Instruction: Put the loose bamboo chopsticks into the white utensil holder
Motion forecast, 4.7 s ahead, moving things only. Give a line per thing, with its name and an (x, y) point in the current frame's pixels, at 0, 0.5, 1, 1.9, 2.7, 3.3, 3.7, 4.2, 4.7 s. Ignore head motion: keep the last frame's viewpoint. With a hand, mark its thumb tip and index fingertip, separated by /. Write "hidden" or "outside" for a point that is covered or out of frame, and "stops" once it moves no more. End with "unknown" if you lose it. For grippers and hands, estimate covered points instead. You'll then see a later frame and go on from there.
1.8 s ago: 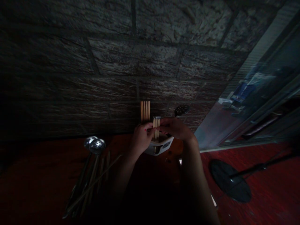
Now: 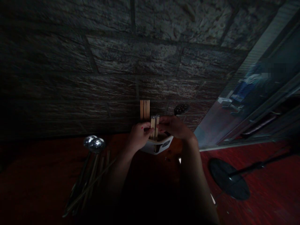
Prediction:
left hand: (154, 129)/(156, 128) (154, 129)/(156, 127) (153, 129)/(155, 129) (154, 125)/(155, 124) stops

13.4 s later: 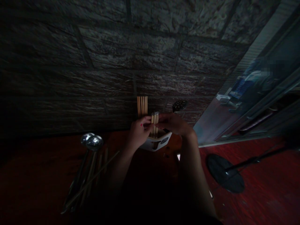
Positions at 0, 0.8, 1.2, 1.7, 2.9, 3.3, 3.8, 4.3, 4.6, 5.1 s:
right hand: (156, 127)/(153, 124) (157, 126)/(154, 125) (156, 126)/(155, 126) (156, 127)/(154, 125) (157, 126)/(156, 125) (157, 127)/(156, 124) (158, 122)/(157, 121) (157, 120)/(154, 118) (158, 120)/(155, 118) (158, 120)/(158, 119)

